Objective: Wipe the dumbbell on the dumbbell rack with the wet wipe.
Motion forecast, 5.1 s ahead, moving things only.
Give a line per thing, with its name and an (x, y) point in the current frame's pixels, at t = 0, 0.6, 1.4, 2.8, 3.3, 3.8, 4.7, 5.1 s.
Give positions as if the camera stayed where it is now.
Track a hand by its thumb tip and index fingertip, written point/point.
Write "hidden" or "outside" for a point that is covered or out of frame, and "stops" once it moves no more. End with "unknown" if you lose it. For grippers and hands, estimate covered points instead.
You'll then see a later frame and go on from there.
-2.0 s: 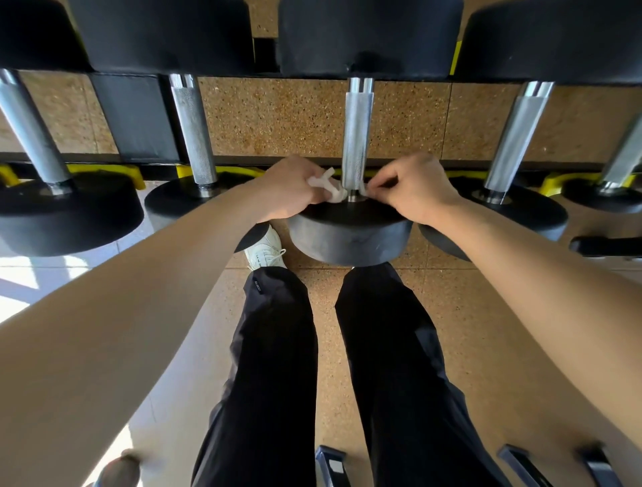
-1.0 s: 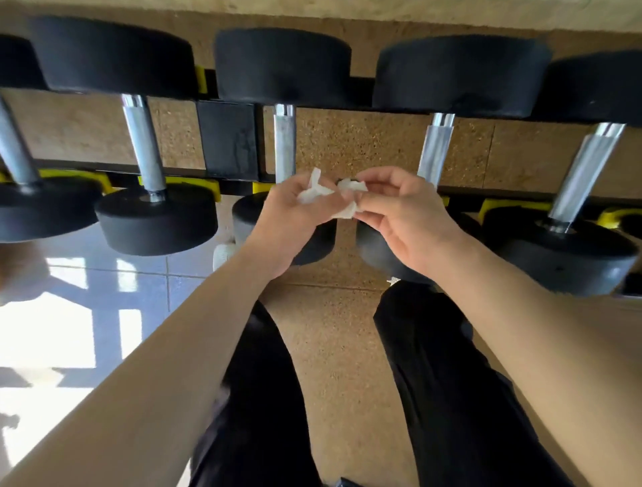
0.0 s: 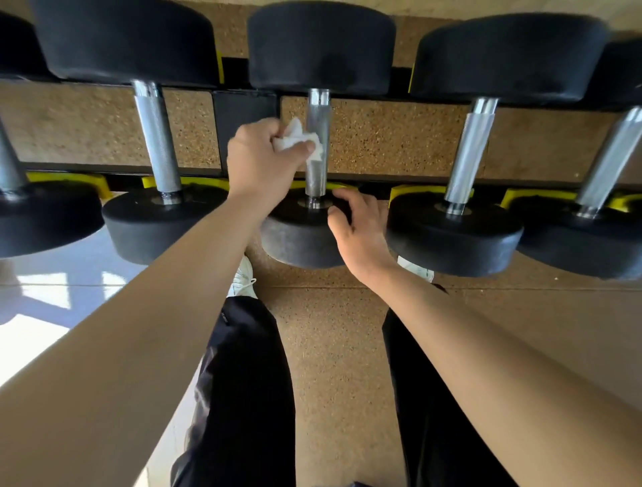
white wet wipe: (300, 141) (326, 150) (304, 197) (311, 198) (317, 172) (315, 119) (308, 130) (312, 166)
left hand: (307, 139)/(293, 147) (332, 155)/(326, 148) (294, 197)/(298, 193) (292, 191)/(287, 187) (291, 160)/(288, 159) (292, 104)/(299, 113) (283, 131)/(289, 142) (285, 165)/(281, 174)
right hand: (333, 208)/(335, 191) (333, 207)/(334, 192) (329, 199)/(327, 193) (333, 200)/(334, 195) (351, 166)/(350, 165) (336, 123)/(335, 121) (330, 127)/(329, 125) (328, 173)/(330, 168)

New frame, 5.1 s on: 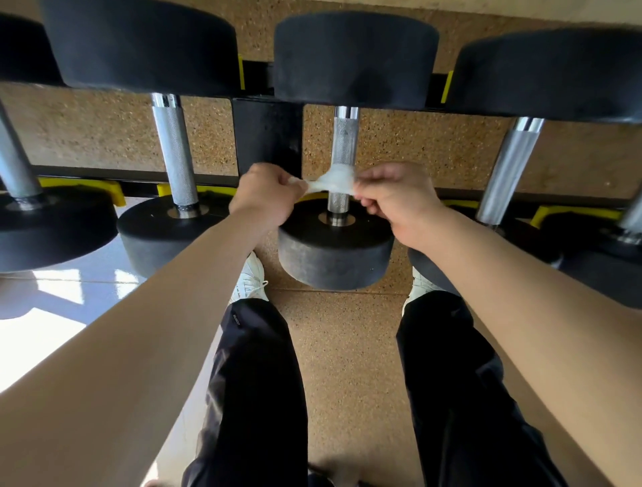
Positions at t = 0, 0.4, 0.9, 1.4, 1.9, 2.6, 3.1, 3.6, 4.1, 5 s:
white wet wipe: (335, 181) (335, 213) (386, 151) (316, 107) (309, 112) (317, 125) (322, 159) (323, 196) (344, 211) (355, 127)
left hand: (306, 178)/(301, 187) (309, 202)/(304, 205) (304, 166)/(312, 160) (327, 113)/(336, 116) (325, 116)/(328, 118) (301, 125)/(306, 134) (302, 162)/(304, 174) (307, 193)/(302, 184) (319, 204)/(309, 199) (318, 110)/(323, 113)
right hand: (353, 189)/(355, 184) (355, 212)/(355, 208) (399, 160)/(405, 154) (358, 131)/(349, 115) (358, 131)/(352, 113) (356, 129)/(353, 120) (366, 149)/(363, 143) (365, 199)/(361, 195) (363, 217)/(360, 219) (375, 137)/(374, 132)

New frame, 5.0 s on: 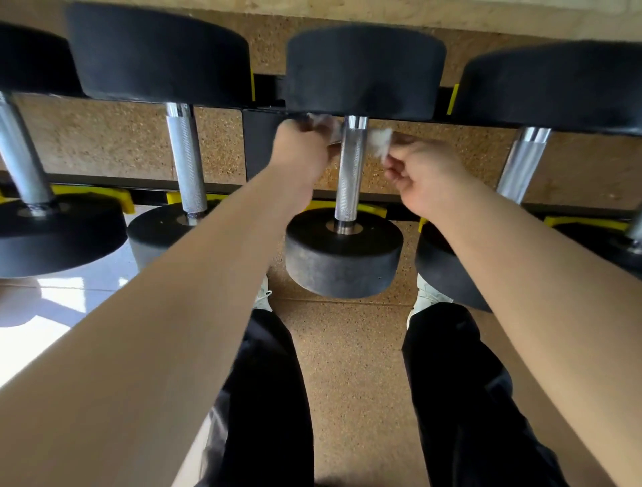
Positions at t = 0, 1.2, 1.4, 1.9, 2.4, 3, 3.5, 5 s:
white wet wipe: (363, 138) (119, 178) (159, 155) (172, 183) (203, 193) (200, 145) (159, 207) (195, 187)
left hand: (328, 121)/(332, 124) (113, 175)/(92, 175) (151, 148)/(131, 130) (165, 179)/(161, 174) (189, 201)/(196, 192) (158, 223)/(158, 208) (170, 222)/(171, 188) (168, 176)/(165, 178)
right hand: (383, 148)/(381, 143) (173, 232)/(185, 210) (175, 233)/(187, 222) (179, 243)/(196, 227) (193, 224)/(208, 210) (201, 157)/(200, 146) (163, 219)/(165, 205) (233, 181)/(237, 182)

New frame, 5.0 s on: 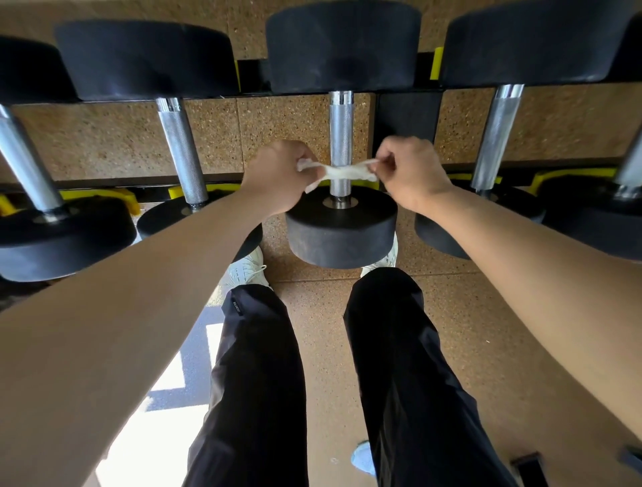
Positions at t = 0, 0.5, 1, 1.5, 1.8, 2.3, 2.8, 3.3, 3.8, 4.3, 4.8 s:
white wet wipe: (339, 173) (330, 119) (345, 103) (341, 138) (342, 172) (320, 199) (311, 196) (302, 148) (341, 185) (360, 185) (361, 153)
left hand: (319, 164)/(311, 167) (298, 110)/(296, 116) (321, 97)/(314, 103) (317, 134)/(311, 133) (319, 169)/(309, 167) (303, 193)/(270, 184) (283, 182)/(265, 193) (295, 141)/(295, 142) (324, 194)/(318, 172) (325, 189)/(314, 195) (319, 162)/(320, 176)
right hand: (374, 163)/(375, 164) (357, 121)/(358, 116) (375, 103)/(373, 104) (377, 145)/(378, 138) (372, 175)/(377, 165) (344, 202)/(345, 195) (385, 170)/(380, 165) (365, 164)/(350, 138) (365, 193)/(364, 186) (377, 189)/(376, 185) (381, 156)/(378, 156)

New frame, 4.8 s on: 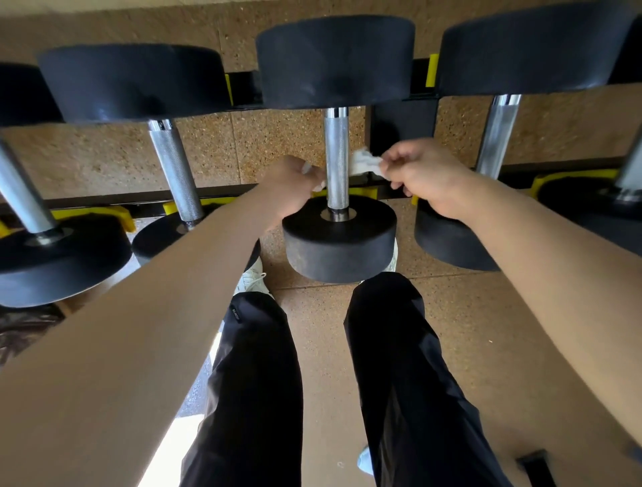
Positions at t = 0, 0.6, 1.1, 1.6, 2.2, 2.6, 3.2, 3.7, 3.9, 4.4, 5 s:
white wet wipe: (359, 164) (317, 113) (309, 120) (321, 157) (326, 211) (329, 217) (376, 202) (358, 188) (273, 208) (124, 172) (164, 176)
left hand: (317, 174)/(318, 188) (300, 118)/(293, 117) (298, 121)/(292, 129) (309, 162)/(311, 162) (332, 220)/(332, 217) (331, 226)/(341, 225) (318, 200)/(317, 200) (272, 205)/(288, 196) (247, 225)/(249, 189) (123, 188)/(102, 170) (152, 182)/(147, 173)
right hand: (380, 166)/(377, 166) (350, 120)/(347, 119) (350, 122)/(346, 117) (355, 146)/(353, 147) (361, 208)/(359, 209) (347, 226)/(335, 199) (392, 212)/(399, 209) (369, 197)/(352, 169) (285, 225)/(271, 200) (186, 226)/(195, 204) (188, 244)/(206, 236)

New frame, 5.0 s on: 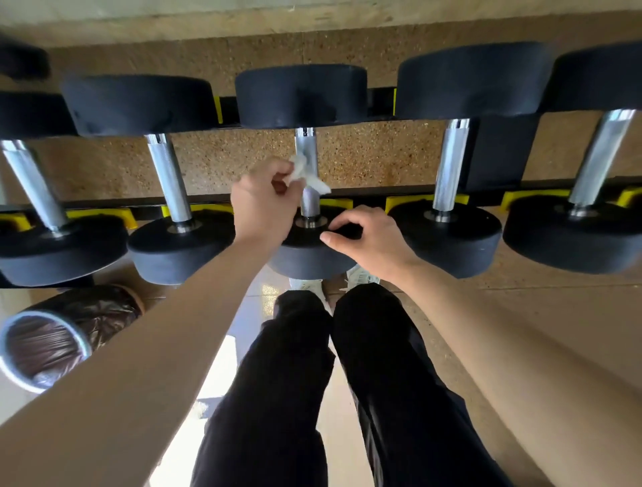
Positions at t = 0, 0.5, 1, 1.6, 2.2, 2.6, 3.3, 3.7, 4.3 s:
white wet wipe: (306, 175) (324, 193) (323, 184) (331, 205) (301, 219) (304, 219) (319, 210) (313, 171) (317, 136)
left hand: (297, 179)/(291, 172) (324, 212)/(322, 196) (303, 225)/(303, 197) (282, 212)/(288, 177) (286, 217)/(292, 211) (277, 214)/(273, 225) (292, 204)/(291, 203) (276, 164)/(280, 168) (289, 143)/(290, 141)
right hand: (321, 234)/(329, 230) (316, 211)/(327, 191) (321, 193)/(322, 187) (340, 213)/(327, 204) (318, 221)/(325, 219) (323, 220)/(329, 218) (346, 204)/(348, 208) (339, 168)/(340, 170) (356, 132)/(356, 127)

